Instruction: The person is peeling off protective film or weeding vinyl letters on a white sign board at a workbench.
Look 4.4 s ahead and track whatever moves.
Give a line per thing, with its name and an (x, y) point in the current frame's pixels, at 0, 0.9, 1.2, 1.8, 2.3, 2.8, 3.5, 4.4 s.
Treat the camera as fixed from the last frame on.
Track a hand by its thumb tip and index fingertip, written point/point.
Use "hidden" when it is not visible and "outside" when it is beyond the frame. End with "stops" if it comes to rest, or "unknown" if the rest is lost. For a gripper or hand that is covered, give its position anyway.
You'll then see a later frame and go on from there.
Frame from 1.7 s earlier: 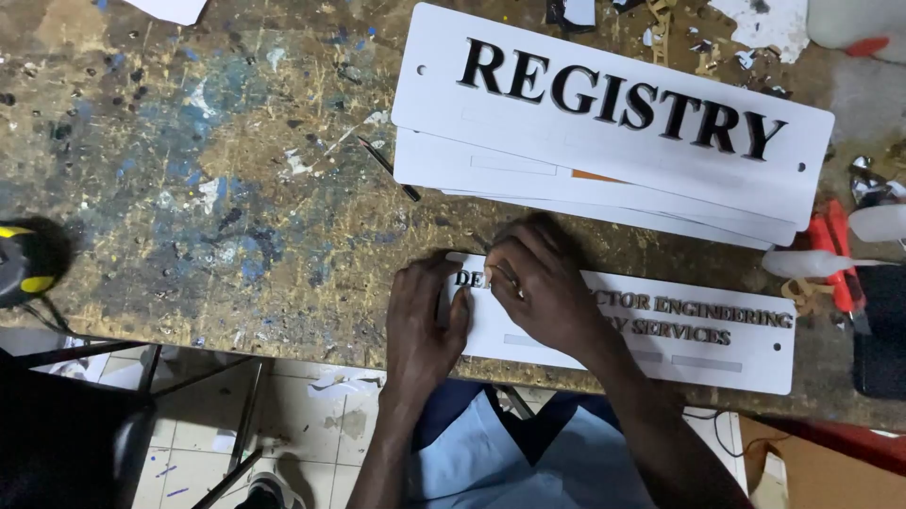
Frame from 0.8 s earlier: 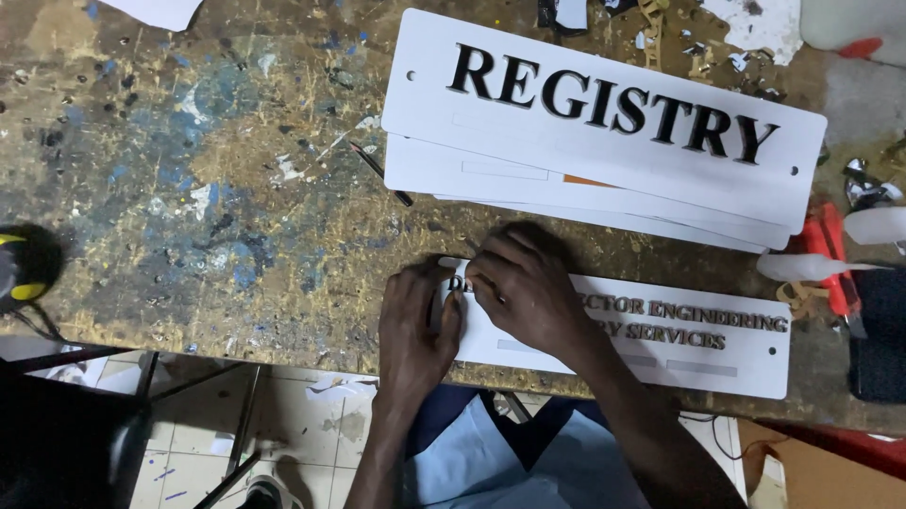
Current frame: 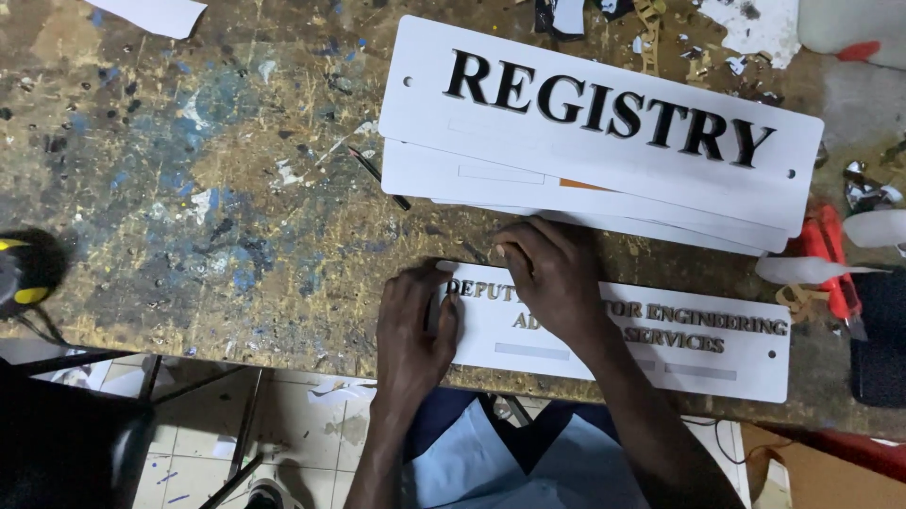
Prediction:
right hand: (502, 244)/(495, 242) (515, 248)/(520, 241) (533, 236)/(524, 222) (476, 293)/(464, 297) (494, 296)/(468, 301) (471, 297)/(472, 296) (499, 249)/(491, 250) (476, 284)/(481, 290)

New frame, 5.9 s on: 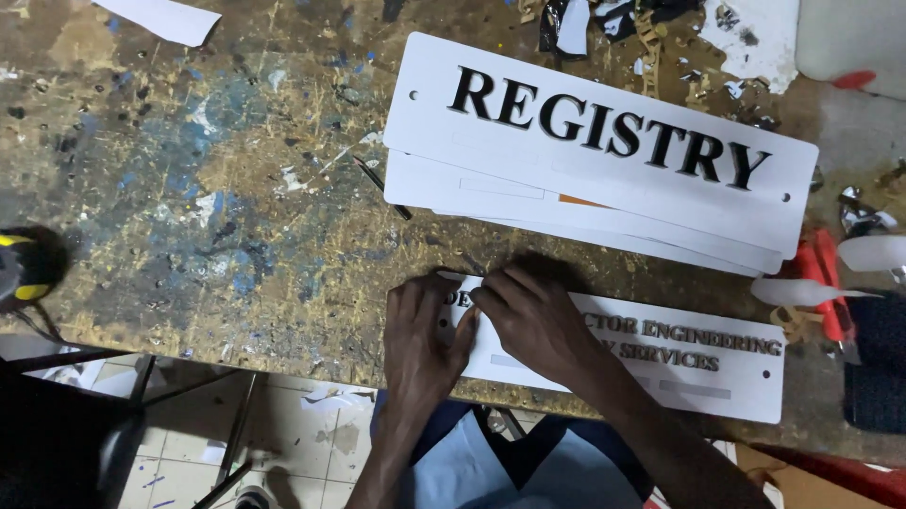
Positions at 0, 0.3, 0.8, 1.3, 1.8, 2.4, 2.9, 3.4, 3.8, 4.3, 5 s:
right hand: (485, 300)/(481, 303) (486, 301)/(483, 302) (485, 301)/(485, 300) (477, 302)/(482, 306) (477, 304)/(481, 306) (501, 272)/(495, 277) (497, 259)/(498, 263) (491, 295)/(481, 294) (498, 302)/(483, 301) (483, 300)/(482, 299) (482, 299)/(487, 301)

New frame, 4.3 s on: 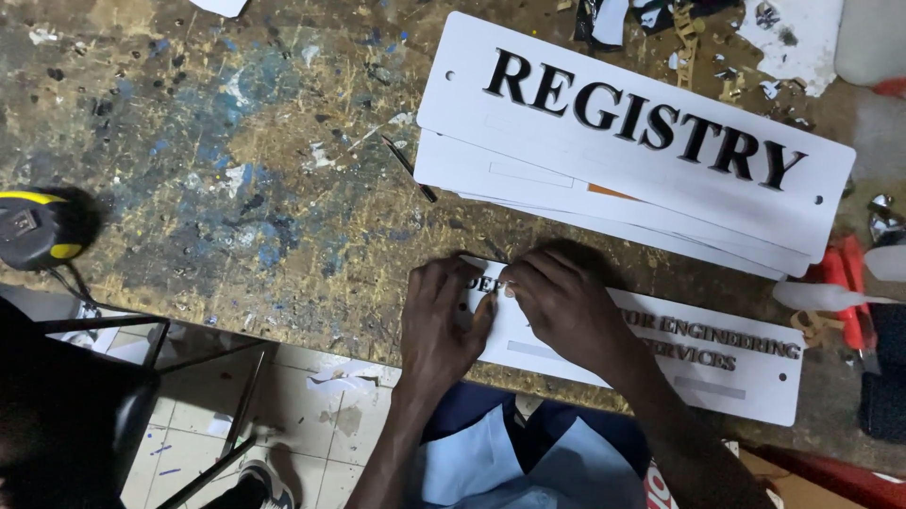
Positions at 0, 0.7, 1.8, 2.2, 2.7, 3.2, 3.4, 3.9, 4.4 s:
right hand: (506, 286)/(505, 285) (505, 285)/(509, 287) (547, 239)/(531, 239) (524, 270)/(522, 272) (520, 284)/(520, 285) (520, 296)/(519, 296) (520, 299)/(519, 303) (520, 294)/(515, 295) (515, 292)/(515, 299)

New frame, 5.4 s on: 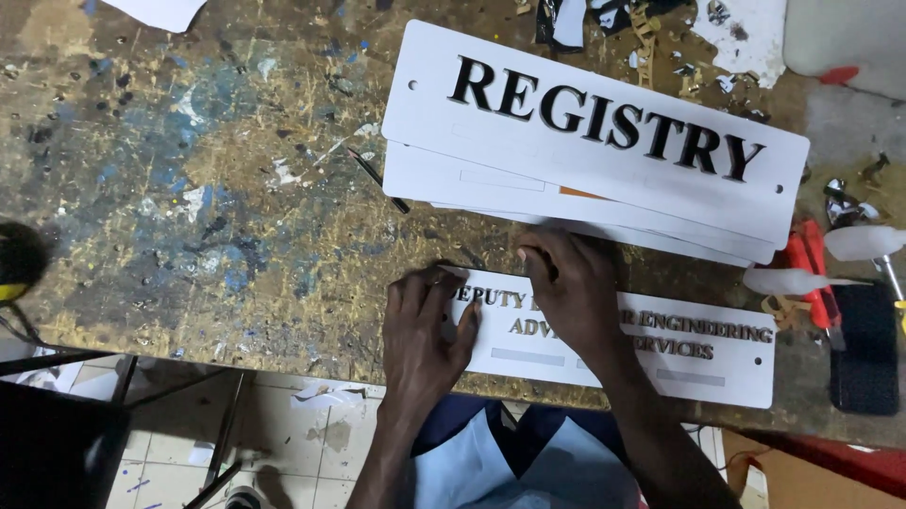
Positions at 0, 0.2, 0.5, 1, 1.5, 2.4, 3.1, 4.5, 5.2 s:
left hand: (474, 304)/(465, 282) (477, 303)/(468, 281) (496, 310)/(465, 277) stops
right hand: (521, 249)/(516, 243) (524, 281)/(515, 281) (515, 292)/(509, 293) (511, 298)/(509, 296) (507, 305)/(510, 298) (525, 308)/(509, 295) (529, 306)/(511, 295) (514, 299)/(516, 295) (506, 300)/(512, 292)

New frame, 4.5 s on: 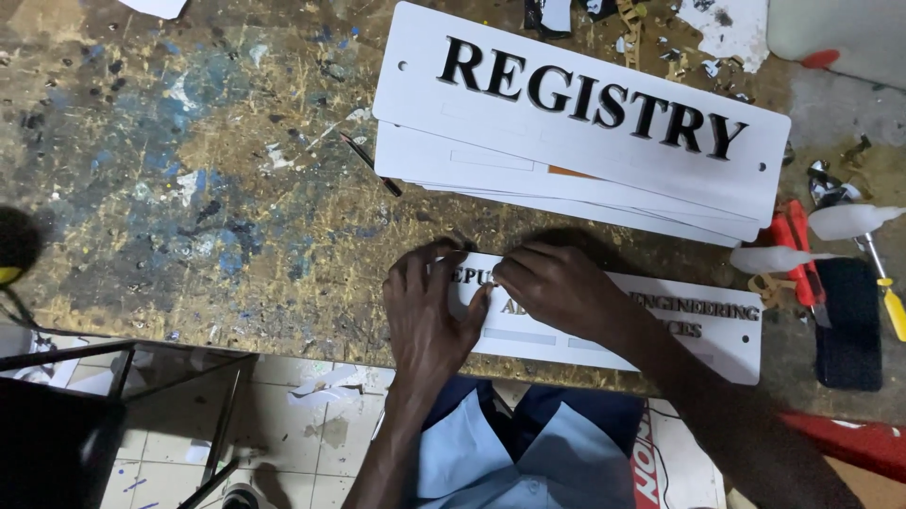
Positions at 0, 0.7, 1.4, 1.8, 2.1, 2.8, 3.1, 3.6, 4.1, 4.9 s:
right hand: (501, 280)/(504, 276) (494, 280)/(499, 273) (514, 239)/(513, 237) (512, 229)/(505, 228) (501, 267)/(502, 266) (498, 277)/(502, 269) (499, 276)/(501, 271) stops

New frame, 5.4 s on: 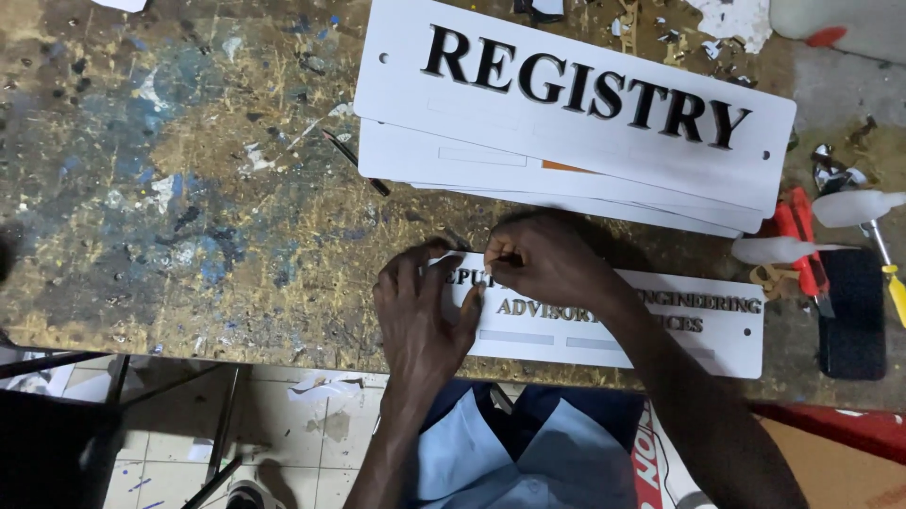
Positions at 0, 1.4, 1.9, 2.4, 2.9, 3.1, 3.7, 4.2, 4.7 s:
right hand: (489, 271)/(494, 273) (493, 269)/(493, 273) (487, 273)/(488, 276) (495, 241)/(494, 245) (495, 232)/(499, 228) (498, 219)/(502, 225) (504, 266)/(505, 272) (509, 270)/(507, 273) (514, 285)/(511, 280)

